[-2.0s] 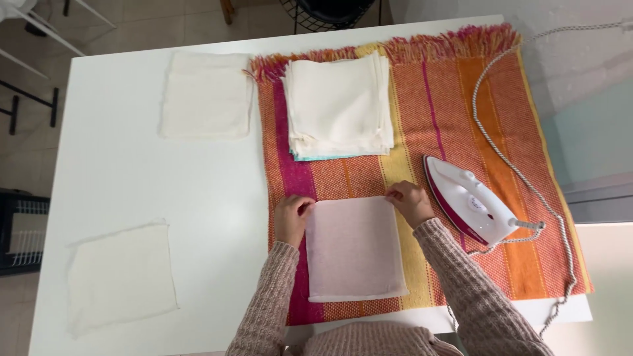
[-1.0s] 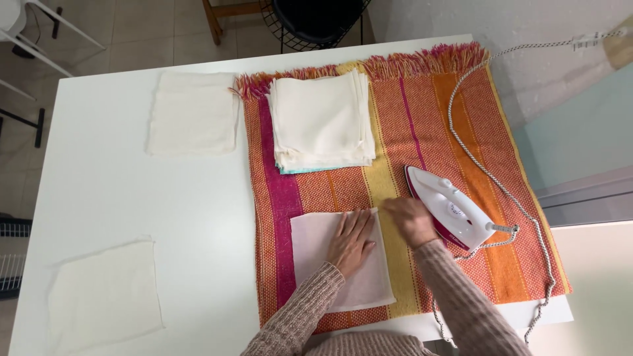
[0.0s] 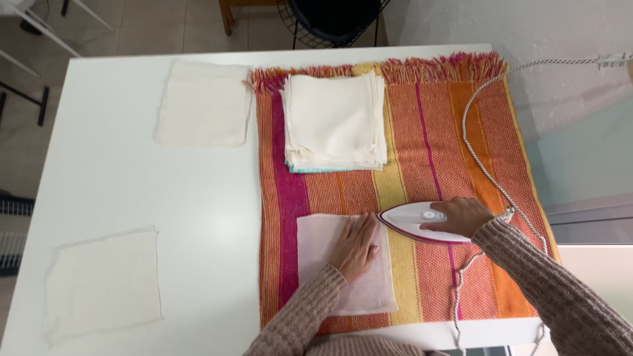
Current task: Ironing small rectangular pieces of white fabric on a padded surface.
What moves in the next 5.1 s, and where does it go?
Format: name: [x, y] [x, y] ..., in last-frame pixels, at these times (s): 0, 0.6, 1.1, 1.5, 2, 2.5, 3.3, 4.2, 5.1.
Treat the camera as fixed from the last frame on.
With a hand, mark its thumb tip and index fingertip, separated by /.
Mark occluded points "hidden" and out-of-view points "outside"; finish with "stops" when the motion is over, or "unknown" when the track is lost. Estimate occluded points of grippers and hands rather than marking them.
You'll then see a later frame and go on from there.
white and magenta iron: [429, 222] [409, 214] [388, 212] [370, 212] [347, 212] [330, 208] [380, 223] [342, 223] [451, 221]
left hand: [376, 246]/[376, 218] [329, 217]/[334, 213] [304, 218]/[307, 216] [298, 221]/[303, 217] [286, 228]/[294, 221] [274, 239]/[275, 218] [294, 238]/[293, 214] [285, 233]/[277, 211] [374, 212]/[370, 201]
right hand: [426, 228]/[433, 212] [408, 224]/[415, 210] [383, 217]/[395, 206] [365, 216]/[376, 204] [339, 219]/[350, 202] [314, 209]/[329, 195] [369, 225]/[381, 207] [325, 226]/[341, 209] [444, 206]/[468, 200]

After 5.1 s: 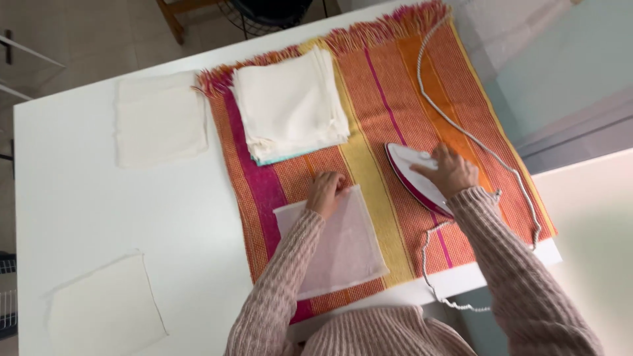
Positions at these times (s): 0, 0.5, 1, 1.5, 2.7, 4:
white and magenta iron: [423, 179] [409, 188] [369, 195] [366, 188] [422, 169] [422, 169]
hemmed white fabric square: [333, 242] [333, 242] [333, 242] [333, 242] [328, 240] [282, 91]
left hand: [349, 188]/[344, 178] [349, 191]/[344, 182] [344, 209]/[337, 187] [344, 206]/[336, 183] [349, 195]/[344, 190] [235, 59]/[236, 59]
right hand: [413, 166]/[435, 155] [402, 183]/[415, 184] [356, 184]/[376, 183] [356, 176]/[376, 175] [391, 267]/[400, 262] [323, 37]/[324, 32]

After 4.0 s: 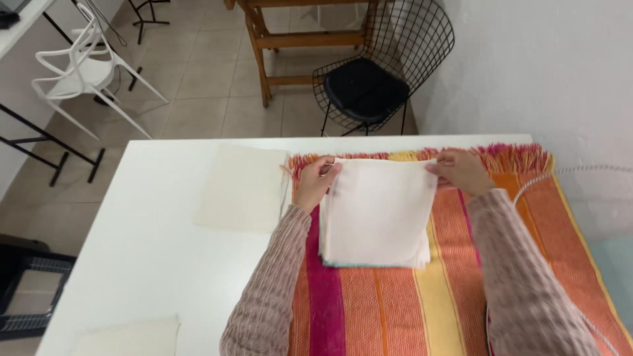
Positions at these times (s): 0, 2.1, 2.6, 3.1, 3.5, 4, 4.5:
thin stack of cream fabric squares: [242, 188] [242, 200] [236, 291] [241, 306] [244, 313] stops
raw-edged white fabric square: [242, 188] [240, 200] [232, 295] [235, 307] [232, 309] [232, 309] [228, 319]
left hand: [338, 165]/[338, 164] [265, 228]/[263, 210] [263, 327]/[260, 320] [275, 283]/[271, 282] [268, 290]/[268, 286] [267, 308]/[264, 304] outside/[250, 346]

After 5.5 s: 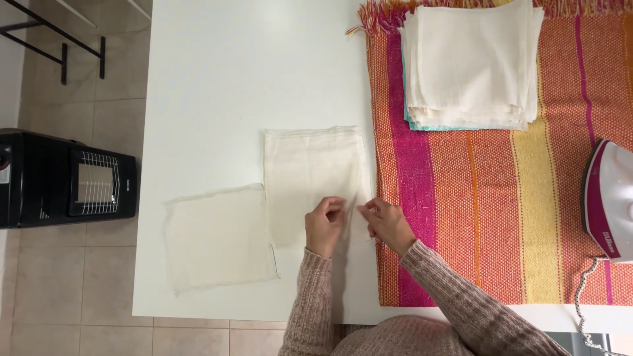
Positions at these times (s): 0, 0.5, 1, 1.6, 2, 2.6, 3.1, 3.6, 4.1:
raw-edged white fabric square: [313, 188] [311, 191] [371, 210] [566, 209] [526, 211] [492, 212] [495, 227] [493, 226] [488, 231]
left hand: [345, 212]/[344, 202] [332, 207]/[329, 206] [359, 226]/[367, 213] [522, 194]/[520, 185] [496, 264]/[511, 264] [459, 256]/[446, 238] [465, 280]/[453, 264] [468, 268]/[451, 258] [453, 186]/[444, 178]
right hand: [363, 209]/[365, 213] [357, 212]/[360, 187] [410, 232]/[412, 218] outside [595, 257]/[609, 237] [546, 267]/[567, 251] [560, 283]/[579, 268] [550, 272]/[565, 257] [529, 178]/[548, 162]

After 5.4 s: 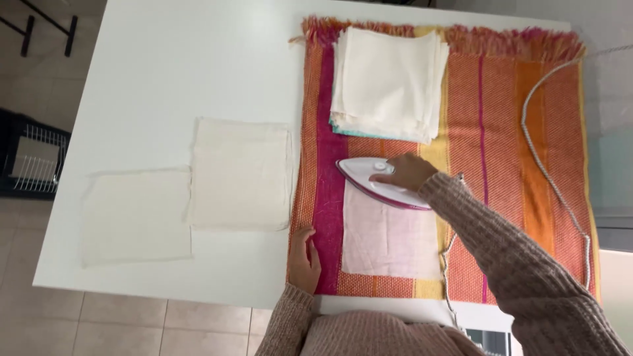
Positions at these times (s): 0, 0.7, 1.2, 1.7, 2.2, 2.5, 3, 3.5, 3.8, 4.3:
white and magenta iron: [391, 183] [384, 273] [371, 179] [382, 283] [430, 207] [426, 212] [432, 201] [374, 214] [431, 248] [439, 250]
left hand: [313, 243]/[314, 231] [296, 236]/[299, 224] [295, 240]/[297, 227] [296, 229]/[298, 215] [377, 195]/[372, 172] [378, 196]/[373, 173] [375, 196]/[368, 172] [325, 191]/[315, 167] [361, 207]/[357, 181] [363, 205]/[354, 176]
right hand: [372, 179]/[394, 175] [373, 291]/[386, 272] [346, 169]/[370, 166] [367, 299]/[382, 280] [418, 190]/[437, 203] [416, 190]/[436, 213] [434, 179]/[449, 192] [364, 201]/[384, 205] [433, 229]/[438, 241] [444, 233]/[446, 249]

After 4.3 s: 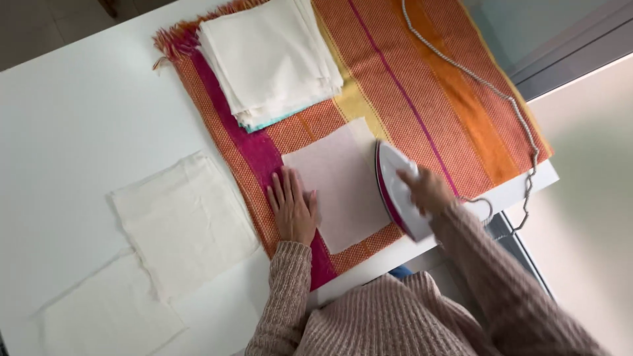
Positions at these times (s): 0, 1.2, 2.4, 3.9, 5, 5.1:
white and magenta iron: [405, 190] [318, 188] [481, 126] stops
raw-edged white fabric square: [341, 185] [341, 185] [364, 191] [359, 197] [364, 197] [366, 195]
left hand: [316, 190]/[294, 169] [295, 242]/[284, 221] [304, 165]/[298, 163] [296, 175]/[296, 169] [291, 188]/[297, 173] [302, 186]/[300, 169]
right hand: [401, 175]/[410, 188] [289, 172]/[317, 168] [440, 103]/[454, 77] [367, 138]/[366, 131] [381, 135]/[373, 134] [385, 136]/[371, 133]

